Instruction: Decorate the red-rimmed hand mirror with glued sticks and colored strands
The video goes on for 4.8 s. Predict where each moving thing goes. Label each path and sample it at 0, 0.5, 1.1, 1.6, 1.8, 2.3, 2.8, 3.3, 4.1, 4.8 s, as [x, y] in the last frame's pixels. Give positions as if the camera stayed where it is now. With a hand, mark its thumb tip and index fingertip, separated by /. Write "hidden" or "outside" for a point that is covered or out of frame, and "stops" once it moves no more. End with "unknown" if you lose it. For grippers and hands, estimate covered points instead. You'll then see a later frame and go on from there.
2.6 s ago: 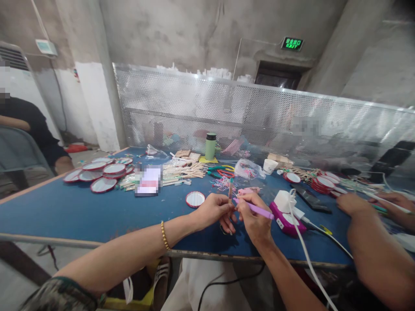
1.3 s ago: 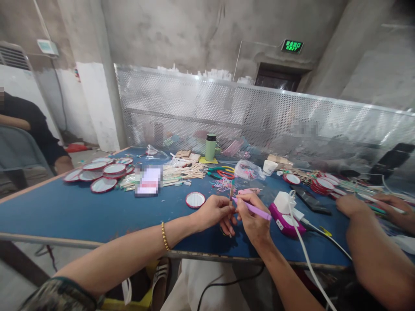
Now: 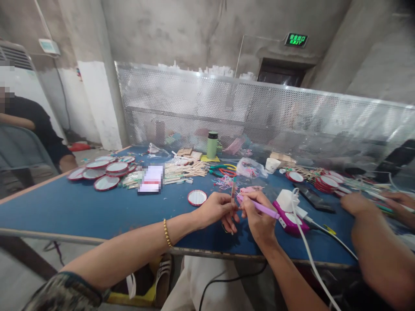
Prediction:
purple craft pen: [259, 206] [258, 207] [257, 207] [259, 208] [260, 206] [270, 193] [250, 179] [231, 190] [245, 188] [243, 188]
wooden stick with green tip: [233, 191] [233, 191] [233, 191] [234, 191] [234, 189] [233, 185] [224, 173] [224, 176] [222, 181] [223, 181]
left hand: [244, 207]/[239, 213] [245, 208]/[239, 213] [244, 207]/[238, 214] [244, 208]/[239, 213] [244, 207]/[238, 211] [236, 198]/[234, 205] [226, 185]/[225, 191] [229, 188]/[227, 193] [231, 190]/[227, 195] [233, 192]/[227, 197]
right hand: [244, 196]/[241, 199] [242, 196]/[239, 199] [242, 196]/[238, 199] [245, 197]/[242, 199] [248, 195]/[245, 193] [252, 179]/[250, 180] [237, 174]/[236, 179] [229, 185]/[224, 182] [231, 181]/[232, 187] [229, 182]/[229, 187]

